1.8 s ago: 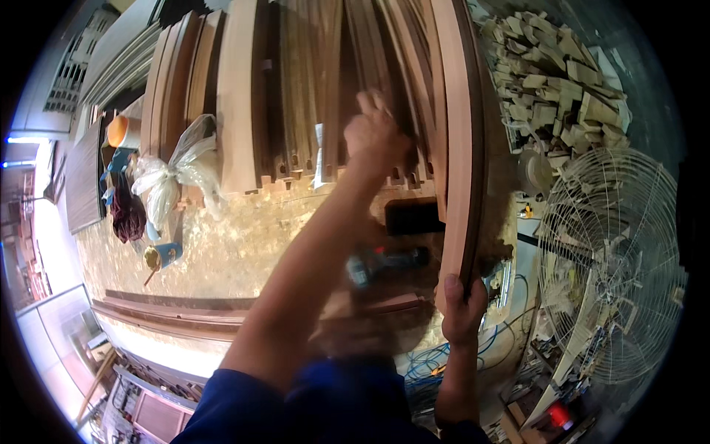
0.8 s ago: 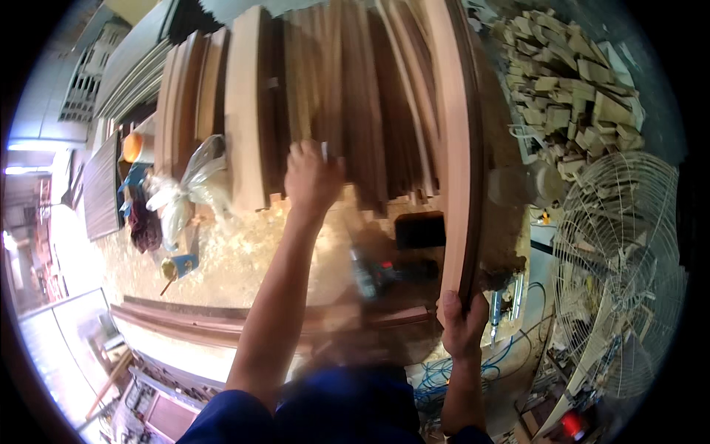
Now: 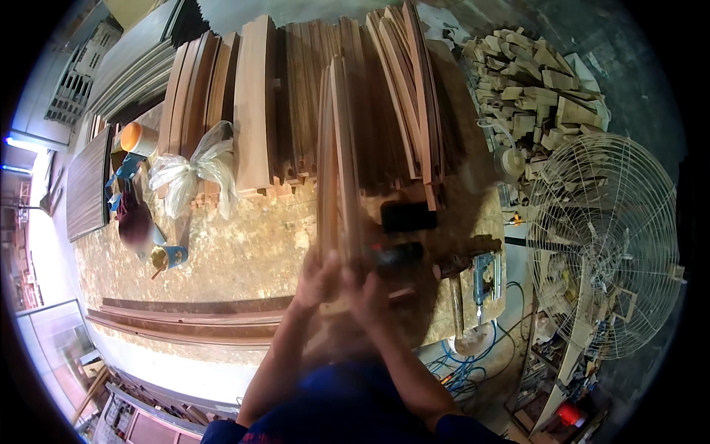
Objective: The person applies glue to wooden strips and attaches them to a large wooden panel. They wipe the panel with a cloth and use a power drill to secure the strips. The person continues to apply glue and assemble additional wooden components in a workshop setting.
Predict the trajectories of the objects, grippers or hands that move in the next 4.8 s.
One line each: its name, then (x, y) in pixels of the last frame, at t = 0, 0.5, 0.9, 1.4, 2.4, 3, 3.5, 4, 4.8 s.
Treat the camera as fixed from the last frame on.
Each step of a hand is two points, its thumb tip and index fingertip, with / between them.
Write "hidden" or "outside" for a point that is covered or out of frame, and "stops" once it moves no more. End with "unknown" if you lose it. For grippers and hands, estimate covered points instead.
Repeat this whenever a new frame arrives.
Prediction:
bundle of short wooden strips: (342, 166) (342, 172) (354, 188) (199, 315) (218, 286) (200, 340) (192, 354) (211, 337) (195, 335)
long grooved wooden rail: (238, 336) (238, 336) (238, 336) (238, 336) (238, 336) (198, 342) (202, 358) (218, 346) (178, 341)
blue glue cup: (167, 256) (167, 256) (167, 256) (167, 256) (167, 256) (167, 256) (167, 256) (167, 256) (172, 301)
left hand: (335, 251)/(343, 251) (348, 262)/(347, 253) (372, 310)/(353, 288) (235, 352)/(242, 333) (199, 294)/(192, 273) (170, 339)/(170, 330) (171, 359)/(167, 348) (190, 338)/(187, 330) (190, 305)/(172, 289)
right hand: (345, 270)/(353, 268) (351, 278)/(354, 268) (363, 254)/(374, 244) (267, 355)/(247, 315) (287, 287)/(299, 276) (281, 347)/(285, 339) (293, 369)/(279, 362) (306, 354)/(298, 345) (165, 341)/(163, 335)

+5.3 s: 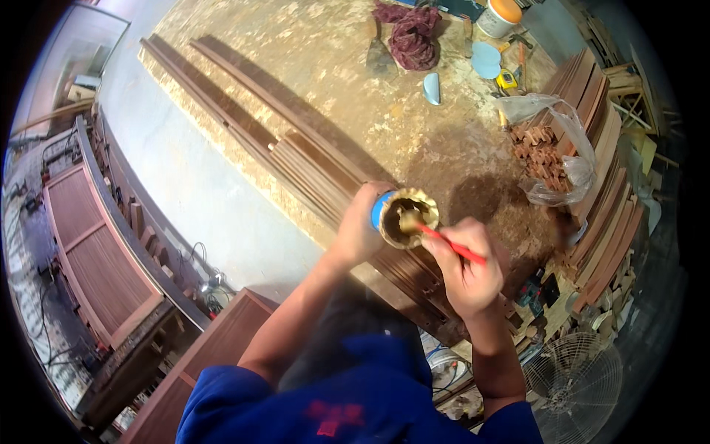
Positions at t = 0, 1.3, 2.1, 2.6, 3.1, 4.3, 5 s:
blue glue cup: (404, 215) (285, 234) (300, 251) (306, 251) (315, 247) (528, 313) (515, 254)
red-handled glue brush: (442, 239) (445, 195) (406, 195) (432, 185) (437, 185) (539, 338) (529, 337)
left hand: (402, 222)/(392, 188) (312, 253)/(292, 220) (319, 270)/(306, 243) (325, 271)/(310, 244) (330, 267)/(317, 241) (487, 308)/(512, 283) (491, 255)/(496, 237)
right hand: (434, 239)/(441, 231) (449, 191)/(449, 196) (379, 190)/(383, 193) (415, 174)/(420, 183) (435, 169)/(438, 180) (557, 349)/(554, 346) (548, 346)/(543, 344)

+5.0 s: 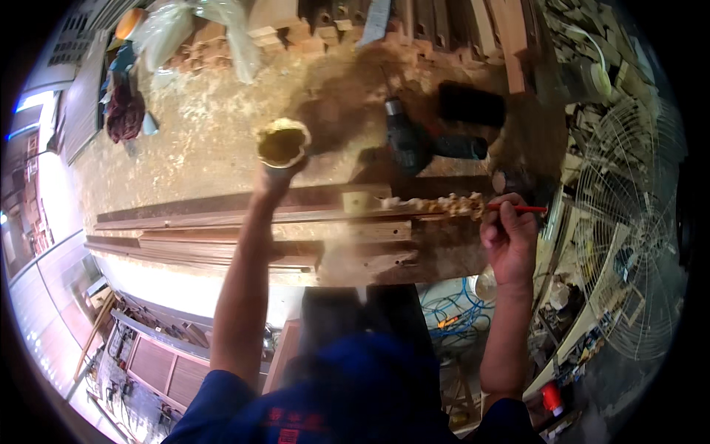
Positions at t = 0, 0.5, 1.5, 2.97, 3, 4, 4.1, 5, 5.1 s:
long grooved wooden rail: (238, 219) (267, 217) (220, 283) (300, 274) (300, 275) (260, 293) (256, 292) (286, 304) (288, 303)
red-handled glue brush: (468, 206) (540, 260) (525, 259) (493, 280) (492, 281) (532, 311) (534, 323) (508, 301) (499, 294)
left hand: (307, 160)/(297, 139) (404, 235)/(410, 213) (376, 309)/(389, 299) (368, 321)/(379, 294) (369, 324)/(377, 297) (378, 327)/(386, 293) stops
right hand: (510, 203)/(500, 204) (566, 274)/(560, 270) (554, 233)/(547, 246) (519, 272)/(510, 279) (522, 274)/(512, 280) (567, 311)/(560, 306) (565, 322)/(559, 316) (536, 292)/(530, 298) (520, 285)/(515, 291)

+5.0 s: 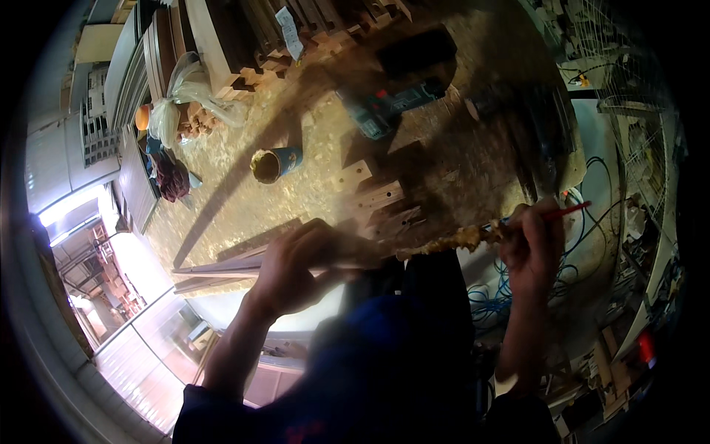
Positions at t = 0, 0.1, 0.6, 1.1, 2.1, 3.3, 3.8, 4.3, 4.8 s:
long grooved wooden rail: (272, 268) (273, 266) (269, 265) (287, 219) (188, 284) (183, 280) (186, 280) (188, 280) (173, 273)
red-handled glue brush: (497, 231) (489, 225) (485, 203) (560, 174) (183, 284) (149, 272) (149, 287) (148, 280) (154, 273)
left hand: (350, 275)/(343, 245) (351, 276)/(341, 248) (361, 268)/(351, 248) (422, 177)/(420, 160) (219, 321)/(223, 319) (167, 284)/(173, 279) (169, 286)/(175, 281) (170, 286)/(174, 283) (163, 286)/(168, 288)
right hand: (531, 211)/(530, 220) (512, 208)/(511, 218) (511, 175)/(510, 186) (587, 161)/(583, 179) (173, 285)/(175, 282) (143, 269)/(144, 269) (148, 287)/(148, 287) (144, 277)/(144, 277) (153, 270)/(151, 271)

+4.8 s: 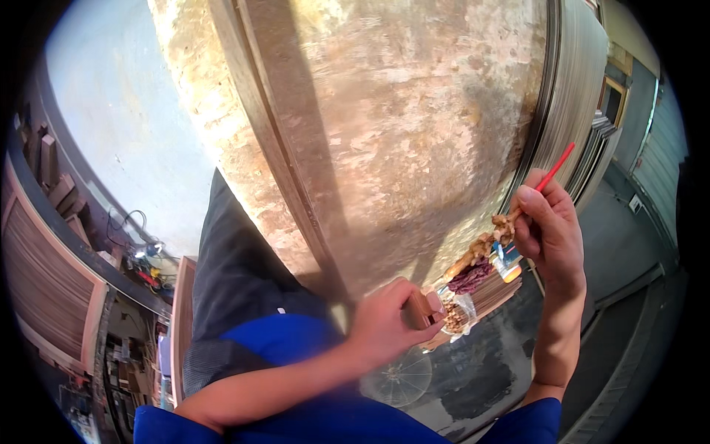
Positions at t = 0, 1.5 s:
long grooved wooden rail: (422, 310) (429, 282)
red-handled glue brush: (510, 220) (505, 382)
left hand: (435, 320)/(417, 315) (439, 315)/(427, 289)
right hand: (525, 188)/(530, 203) (500, 379)/(514, 386)

